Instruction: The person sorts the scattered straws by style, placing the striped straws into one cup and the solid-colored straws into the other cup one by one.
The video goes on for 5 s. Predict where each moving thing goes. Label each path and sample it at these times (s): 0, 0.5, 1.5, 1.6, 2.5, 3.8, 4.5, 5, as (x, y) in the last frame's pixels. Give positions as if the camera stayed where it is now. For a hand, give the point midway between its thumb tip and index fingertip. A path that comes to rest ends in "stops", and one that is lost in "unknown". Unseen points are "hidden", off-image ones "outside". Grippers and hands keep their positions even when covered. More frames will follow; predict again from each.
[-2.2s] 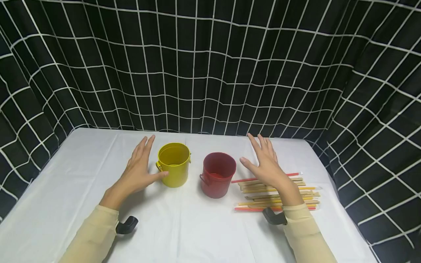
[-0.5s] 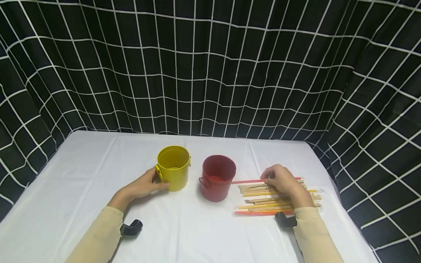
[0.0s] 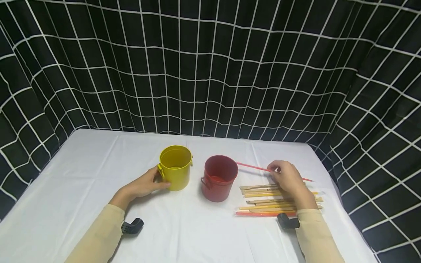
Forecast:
red wrapped straw: (274, 172) (282, 149) (300, 138) (299, 139) (278, 134) (234, 136) (213, 146) (203, 149)
right hand: (273, 167) (284, 148) (291, 139) (289, 139) (269, 136) (232, 138) (217, 148) (221, 141)

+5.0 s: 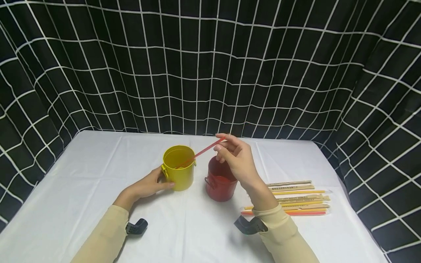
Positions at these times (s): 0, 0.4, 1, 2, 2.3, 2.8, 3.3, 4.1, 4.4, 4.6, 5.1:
yellow wrapped straw: (289, 192) (289, 192) (289, 192) (289, 192) (289, 192) (289, 192) (288, 193) (288, 193) (287, 192) (288, 189) (292, 178)
right hand: (224, 141) (235, 134) (247, 132) (269, 149) (275, 157) (278, 176) (281, 187) (280, 189) (280, 188) (282, 187) (286, 174)

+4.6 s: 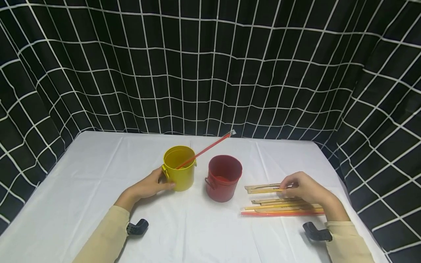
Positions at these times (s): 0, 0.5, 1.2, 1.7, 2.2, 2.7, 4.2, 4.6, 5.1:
yellow wrapped straw: (288, 189) (292, 178) (292, 165) (300, 159) (293, 157) (277, 149) (221, 152) (207, 149) (207, 149)
right hand: (282, 187) (286, 175) (290, 163) (297, 160) (288, 158) (275, 148) (232, 151) (240, 137) (248, 135)

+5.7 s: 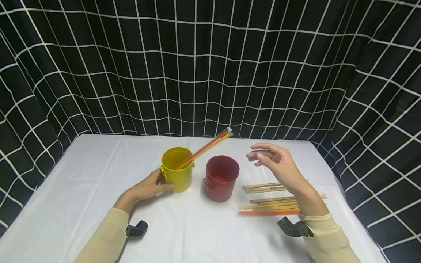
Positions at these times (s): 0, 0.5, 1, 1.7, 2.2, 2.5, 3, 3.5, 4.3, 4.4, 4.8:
yellow wrapped straw: (280, 206) (280, 206) (280, 206) (280, 205) (280, 206) (281, 207) (283, 203) (282, 184) (290, 165) (289, 166) (284, 161)
right hand: (258, 151) (269, 176) (274, 190) (276, 199) (276, 199) (276, 202) (277, 199) (275, 177) (289, 163) (288, 162) (285, 155)

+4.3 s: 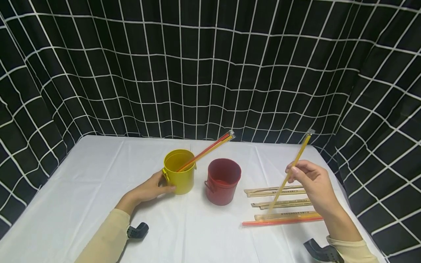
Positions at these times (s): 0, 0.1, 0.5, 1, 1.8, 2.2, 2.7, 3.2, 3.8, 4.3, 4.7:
yellow wrapped straw: (292, 168) (291, 170) (287, 164) (269, 150) (245, 148) (231, 153) (221, 157) (219, 158) (207, 161) stops
right hand: (291, 167) (291, 165) (287, 158) (274, 146) (251, 146) (240, 150) (231, 153) (232, 153) (234, 151) (244, 146) (260, 145)

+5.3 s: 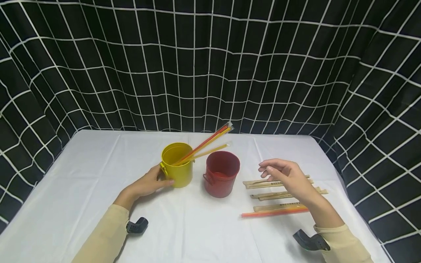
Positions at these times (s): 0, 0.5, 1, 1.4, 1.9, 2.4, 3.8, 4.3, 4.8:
yellow wrapped straw: (285, 210) (285, 210) (283, 210) (282, 212) (281, 215) (284, 205) (288, 175) (279, 165) (266, 160)
right hand: (267, 165) (276, 200) (276, 203) (274, 204) (273, 207) (275, 199) (285, 163) (281, 156) (270, 155)

